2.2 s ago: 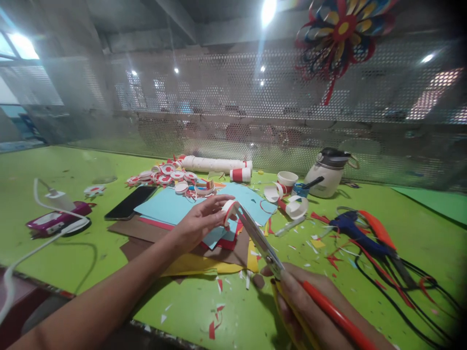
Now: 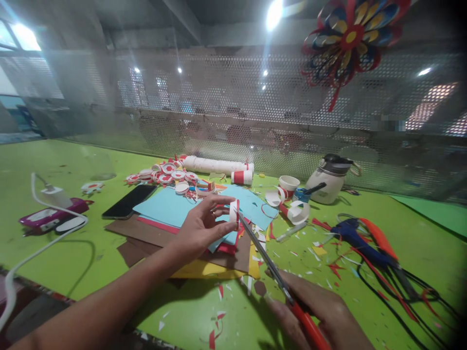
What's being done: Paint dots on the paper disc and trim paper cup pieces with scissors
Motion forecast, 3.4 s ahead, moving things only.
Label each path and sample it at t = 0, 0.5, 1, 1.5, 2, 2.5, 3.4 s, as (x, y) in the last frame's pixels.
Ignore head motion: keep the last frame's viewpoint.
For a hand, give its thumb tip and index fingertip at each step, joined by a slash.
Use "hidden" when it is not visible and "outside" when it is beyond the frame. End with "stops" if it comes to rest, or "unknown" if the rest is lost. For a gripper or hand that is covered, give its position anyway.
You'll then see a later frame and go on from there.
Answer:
large scissors with red and yellow handles: hidden hidden (282, 283) (284, 282) (281, 282) (280, 280) (301, 262)
white paper cup base with red edge: (234, 212) (234, 212) (234, 212) (233, 212) (233, 215) (232, 213) (265, 265)
left hand: (237, 225)/(235, 204) (238, 224)/(235, 204) (237, 225)/(235, 205) (237, 225)/(235, 205) (238, 227)/(235, 206) (236, 225)/(234, 204) (265, 279)/(271, 251)

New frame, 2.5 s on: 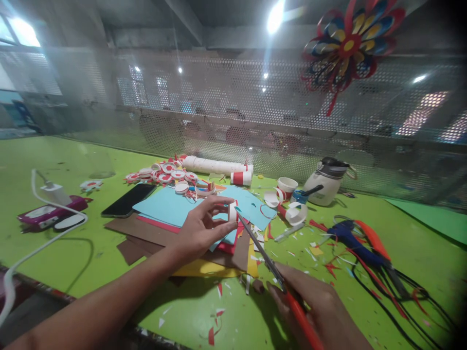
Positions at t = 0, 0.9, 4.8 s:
large scissors with red and yellow handles: (278, 278) (299, 260) (293, 292)
white paper cup base with red edge: (233, 213) (264, 263) (219, 240)
left hand: (237, 225)/(235, 204) (264, 277)/(270, 250) (218, 221)/(232, 238)
right hand: (270, 289)/(258, 273) (283, 269)/(281, 246) (319, 306)/(289, 316)

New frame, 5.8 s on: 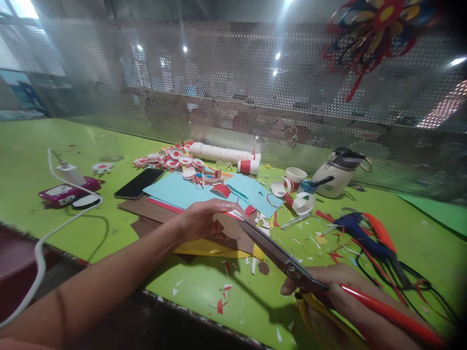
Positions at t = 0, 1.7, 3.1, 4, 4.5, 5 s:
large scissors with red and yellow handles: (298, 274) hidden (292, 268) (290, 261) (287, 257) (284, 253)
white paper cup base with red edge: (230, 223) (237, 198) (239, 196) (237, 192) (239, 191) (233, 189)
left hand: (232, 207)/(243, 222) (234, 198)/(245, 192) (240, 201)/(243, 191) (239, 204)/(242, 182) (239, 205)/(244, 182) (242, 202)/(239, 178)

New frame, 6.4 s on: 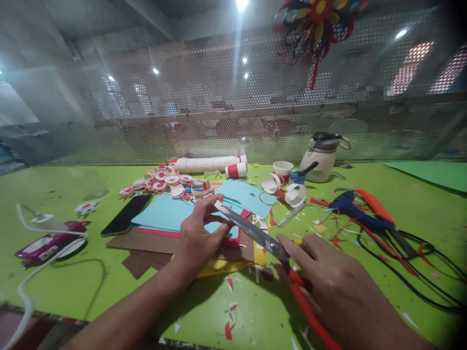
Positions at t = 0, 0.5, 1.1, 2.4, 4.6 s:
large scissors with red and yellow handles: (280, 254) (281, 255) (282, 256) (284, 257) (300, 276)
white paper cup base with red edge: (220, 206) (219, 206) (221, 206) (224, 209) (217, 234)
left hand: (230, 221)/(222, 198) (230, 221)/(223, 198) (232, 221)/(223, 199) (233, 222)/(226, 201) (214, 218)/(233, 232)
right hand: (303, 267)/(277, 240) (305, 269)/(278, 242) (305, 269)/(280, 246) (306, 270)/(281, 250) (321, 271)/(293, 305)

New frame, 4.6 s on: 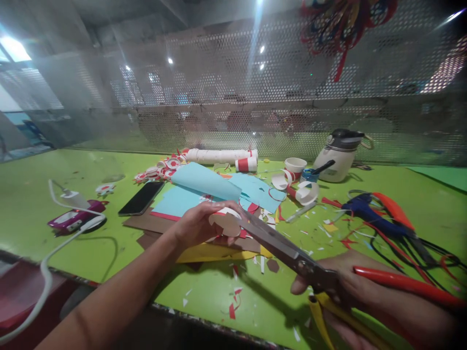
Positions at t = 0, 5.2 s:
large scissors with red and yellow handles: (308, 269) (295, 257)
white paper cup base with red edge: (227, 222) (230, 202)
left hand: (225, 206)/(242, 222) (227, 198)/(243, 193)
right hand: (331, 267)/(298, 296) (306, 279)/(279, 268)

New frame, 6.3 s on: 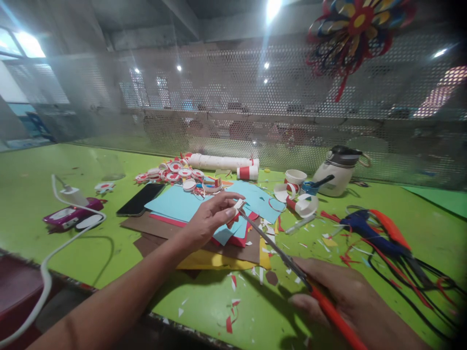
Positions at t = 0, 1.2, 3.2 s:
large scissors with red and yellow handles: (301, 275) (312, 251) (302, 279)
white paper cup base with red edge: (237, 207) (233, 208) (231, 230)
left hand: (236, 210)/(243, 201) (233, 202)/(238, 201) (237, 204)/(241, 232)
right hand: (289, 293)/(279, 273) (301, 264)/(293, 263) (316, 272)/(288, 307)

